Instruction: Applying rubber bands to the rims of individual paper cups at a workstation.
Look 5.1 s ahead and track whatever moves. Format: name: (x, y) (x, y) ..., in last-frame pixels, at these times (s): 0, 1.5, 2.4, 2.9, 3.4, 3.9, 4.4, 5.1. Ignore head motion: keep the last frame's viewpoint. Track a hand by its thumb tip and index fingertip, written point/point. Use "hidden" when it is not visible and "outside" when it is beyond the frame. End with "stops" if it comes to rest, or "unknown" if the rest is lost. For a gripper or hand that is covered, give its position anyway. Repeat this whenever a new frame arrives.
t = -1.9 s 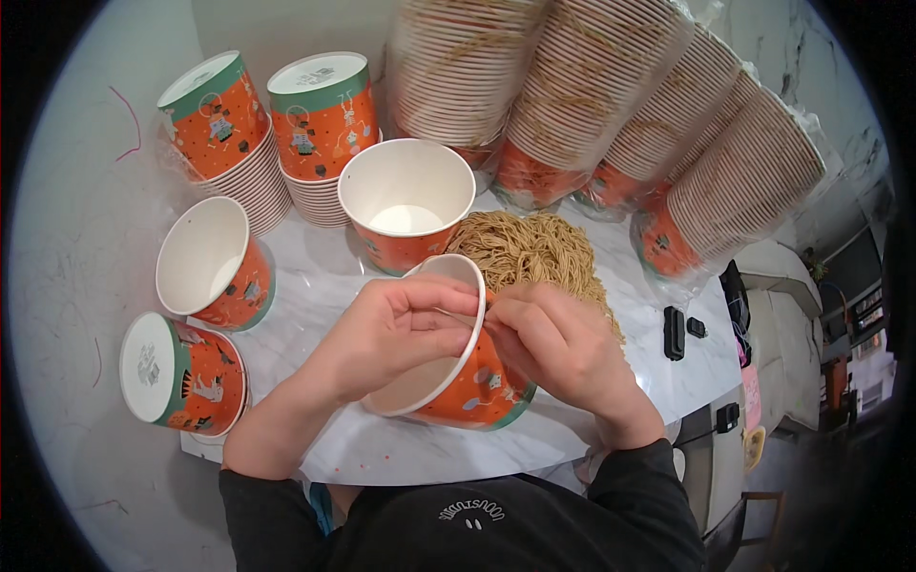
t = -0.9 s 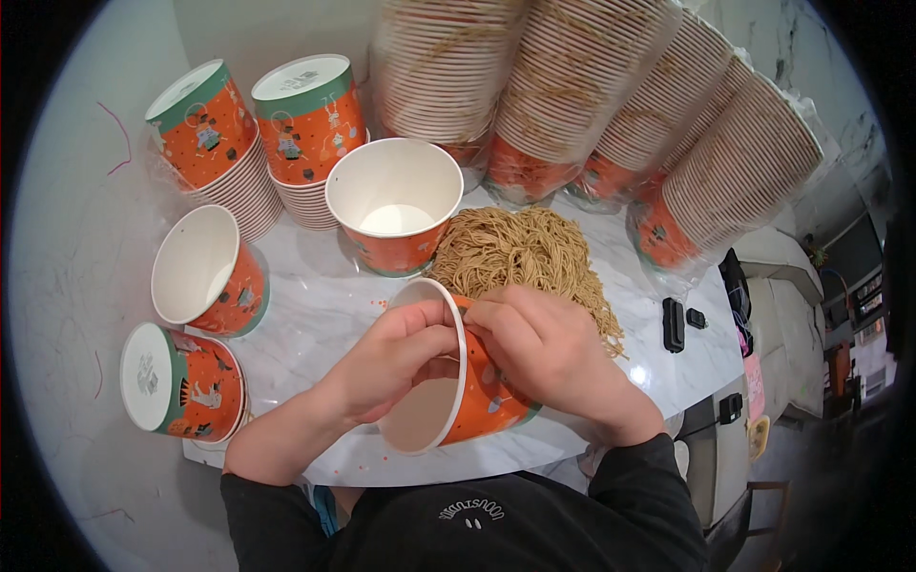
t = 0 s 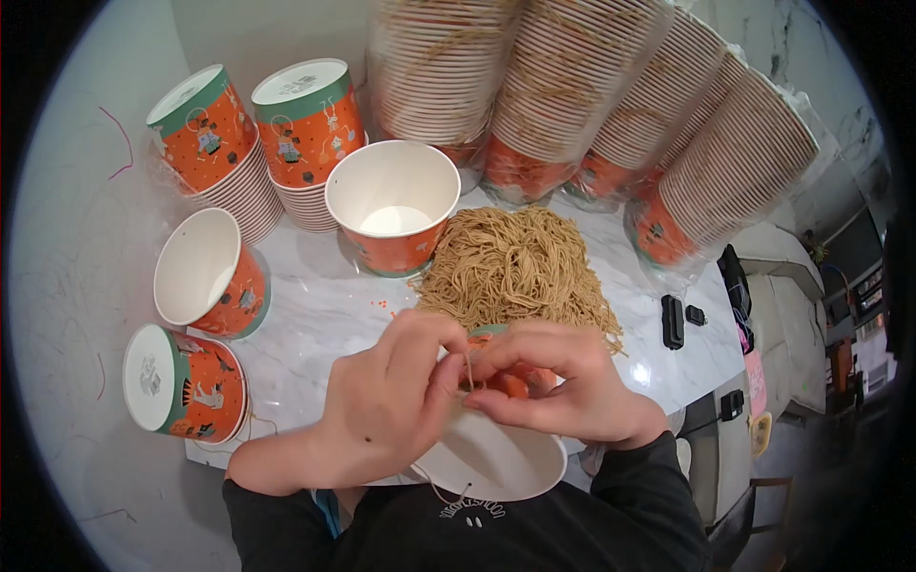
orange paper cup: (490, 426) (463, 416) (457, 413) (454, 409) (453, 406) (454, 411) (453, 412) (455, 397)
piece of tan twine: (469, 375) (420, 327) (395, 396) (390, 386) (391, 378) (394, 384) (397, 386) (398, 378)
left hand: (451, 360)/(453, 340) (427, 338)/(422, 331) (428, 331)/(433, 318) (436, 311)/(443, 311) (440, 325)/(437, 319) (434, 328)/(430, 318) (436, 317)/(429, 307) (438, 300)/(437, 287)
right hand: (477, 399)/(480, 370) (467, 310)/(463, 309) (461, 346)/(456, 333) (448, 332)/(464, 319) (456, 340)/(462, 321) (455, 336)/(458, 328) (455, 328)/(463, 315) (458, 291)/(457, 287)

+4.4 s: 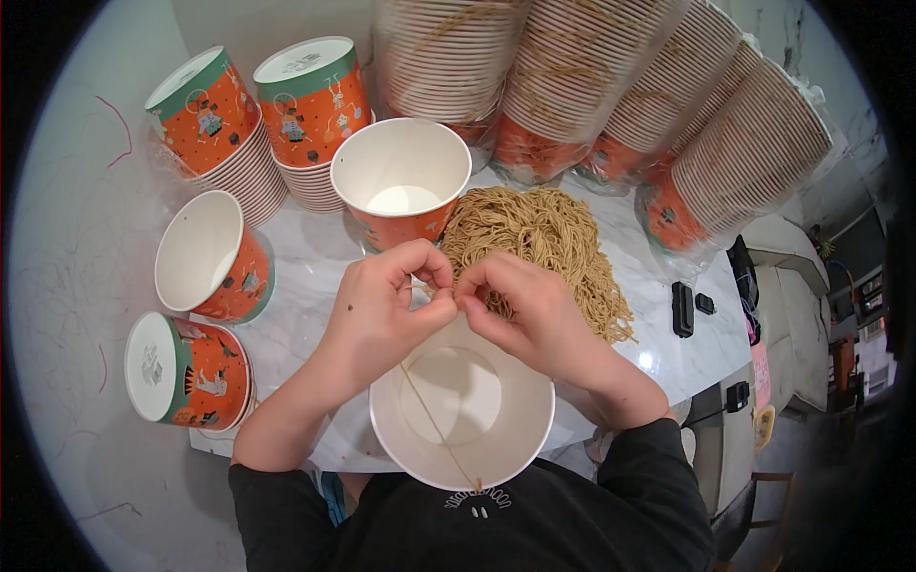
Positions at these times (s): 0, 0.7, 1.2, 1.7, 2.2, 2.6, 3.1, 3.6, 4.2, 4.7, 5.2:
orange paper cup: (462, 398) (465, 382) (464, 380) (463, 384) (465, 383) (468, 384) (468, 389) (475, 388) (485, 442) (485, 442) (487, 428)
piece of tan twine: (405, 370) (406, 362) (408, 363) (406, 361) (404, 354) (403, 351) (400, 354) (443, 359) (462, 445) (448, 455) (394, 396)
left hand: (445, 298)/(438, 288) (448, 281)/(447, 268) (451, 285)/(448, 271) (442, 290)/(439, 274) (452, 292)/(443, 284) (446, 287)/(442, 288) (430, 293)/(421, 289) (439, 312)/(436, 272) (460, 397)/(476, 400) (462, 402)/(441, 426) (400, 451)/(346, 390)
right hand: (466, 310)/(474, 297) (469, 272)/(467, 268) (472, 284)/(472, 278) (467, 281)/(467, 280) (471, 291)/(472, 280) (467, 296)/(468, 284) (469, 309)/(476, 301) (456, 328)/(453, 302) (460, 378)/(451, 350) (460, 371)/(445, 353) (491, 355)/(466, 324)

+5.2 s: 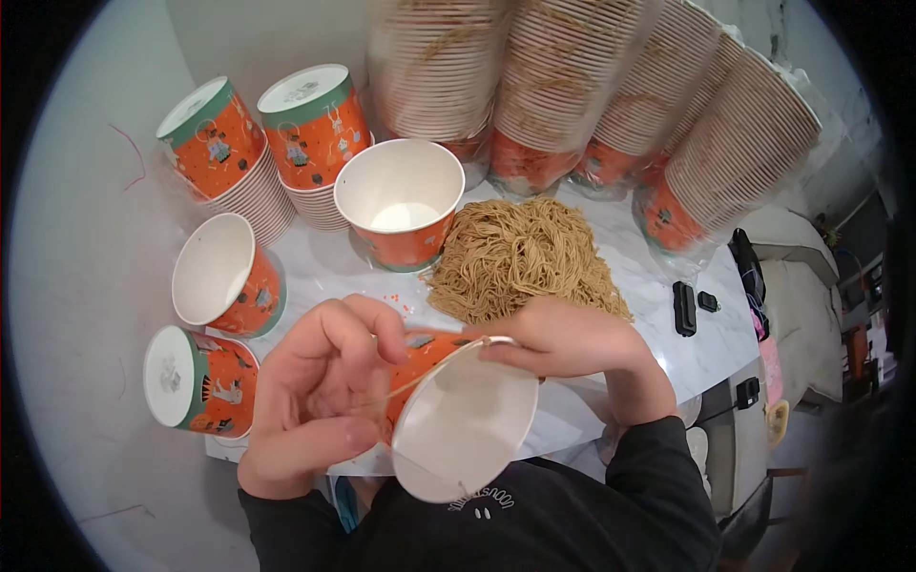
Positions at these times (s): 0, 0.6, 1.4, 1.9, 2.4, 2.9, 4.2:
orange paper cup: (461, 412) (171, 410) (174, 366) (184, 315) (216, 320) stops
orange paper cup: (228, 276) (228, 276) (290, 274) (371, 316) (371, 316) (371, 316) (363, 309)
piece of tan twine: hidden hidden hidden hidden (522, 251) (492, 379) (438, 408)
left hand: (393, 439)/(345, 383) (201, 500)/(190, 522) (227, 437)/(165, 430) (210, 362)/(147, 352) (345, 369)/(297, 304) (466, 413)/(476, 409) (376, 389)/(389, 354)
right hand: (489, 359)/(465, 331) (272, 404)/(200, 331) (290, 342)/(268, 314) (526, 240)/(513, 221) (541, 249)/(538, 239) (541, 367)/(544, 360) (467, 406)/(465, 397)

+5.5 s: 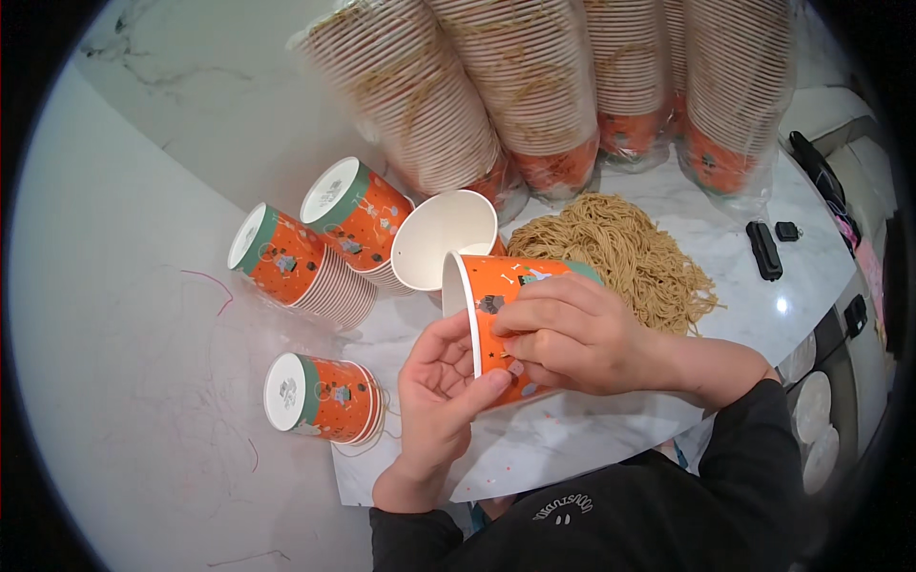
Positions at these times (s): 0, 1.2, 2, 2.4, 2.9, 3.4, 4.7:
orange paper cup: (504, 322) (498, 326) (488, 321) (488, 355) (487, 365) (509, 378) (583, 404)
piece of tan twine: (507, 355) (514, 324) (516, 337) (504, 344) (502, 334) (505, 351) (454, 335)
left hand: (501, 377)/(474, 312) (501, 378)/(484, 312) (514, 384)/(499, 322) (497, 364)/(499, 322) (505, 340)/(504, 332) (490, 347)/(486, 342) (449, 333)/(474, 299)
right hand: (525, 368)/(534, 350) (538, 326)/(535, 316) (546, 357)/(546, 336) (548, 349)/(543, 326) (539, 341)/(528, 327) (521, 350)/(517, 338) (528, 316)/(527, 316)

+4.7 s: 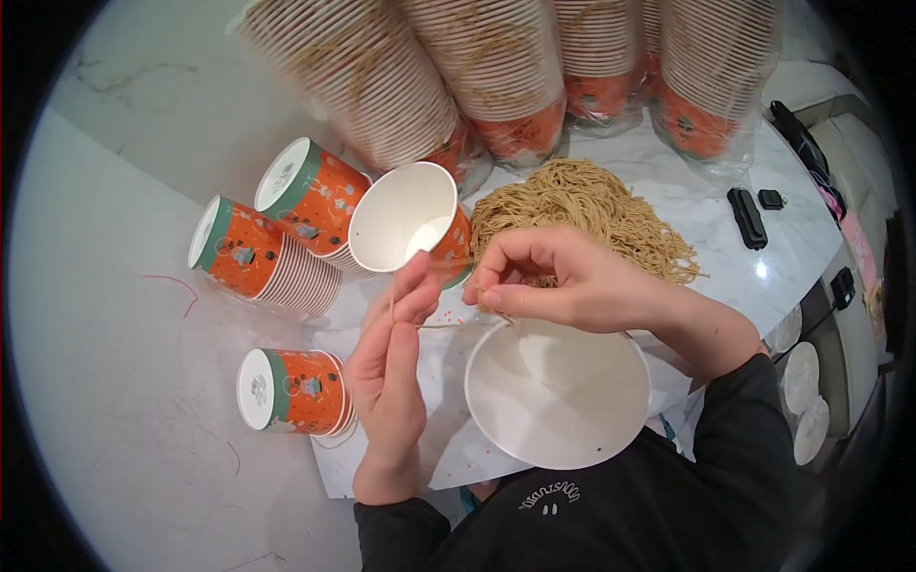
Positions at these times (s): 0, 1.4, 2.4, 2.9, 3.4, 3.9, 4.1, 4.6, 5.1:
orange paper cup: (557, 388) (513, 407) (504, 396) (510, 398) (508, 396) (514, 398) (520, 395) stops
piece of tan twine: (408, 323) (450, 305) (439, 306) (434, 278) (443, 286) (462, 301) (449, 300) (455, 309) (461, 301)
left hand: (402, 321)/(428, 282) (428, 283)/(442, 266) (408, 290)/(421, 260) (425, 293)/(425, 247) (448, 303)/(450, 262) (439, 300)/(451, 282) (437, 298)/(448, 290) (440, 301)/(455, 294) (443, 299)/(473, 280)
right hand: (487, 298)/(487, 297) (482, 313)/(484, 306) (460, 304)/(467, 305) (464, 311)/(465, 304) (470, 304)/(465, 294) (489, 309)/(484, 304) (480, 310)/(480, 297) (469, 324)/(477, 298) (474, 320)/(490, 286)

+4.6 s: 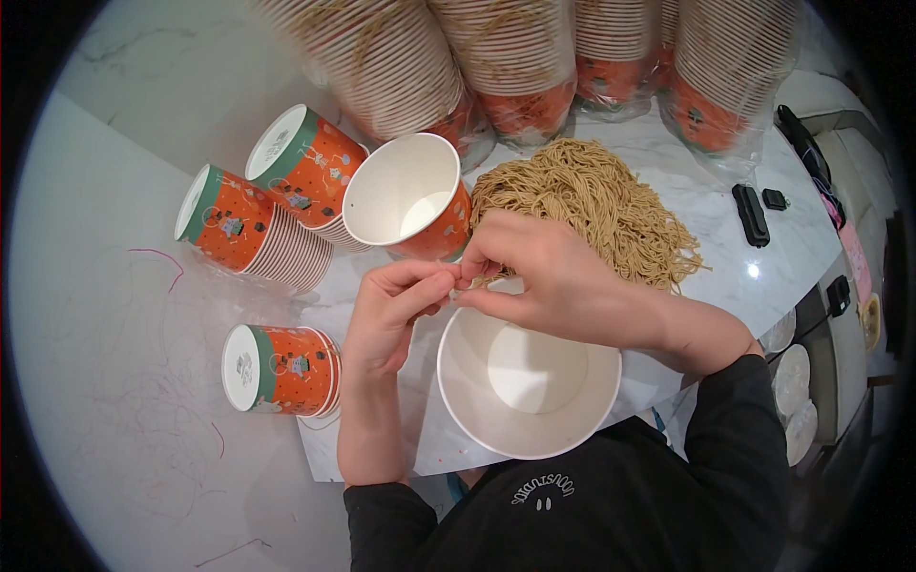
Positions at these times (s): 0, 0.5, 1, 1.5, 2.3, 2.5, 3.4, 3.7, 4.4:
piece of tan twine: (457, 286) (462, 278) (468, 270) (463, 265) (450, 265) (454, 267) (466, 282) stops
left hand: (440, 276)/(455, 270) (445, 275)/(477, 256) (451, 269)/(460, 260) (450, 267)/(448, 263) (448, 267)/(442, 258) (450, 268)/(445, 255) (457, 277)/(456, 262) (455, 282)/(459, 263) (459, 272)/(454, 262)
right hand: (471, 303)/(482, 275) (477, 298)/(495, 263) (494, 289)/(495, 274) (486, 280)/(485, 267) (482, 295)/(491, 277) (485, 297)/(485, 283) (488, 303)/(490, 292) (487, 295)/(487, 284) (482, 284)/(481, 272)

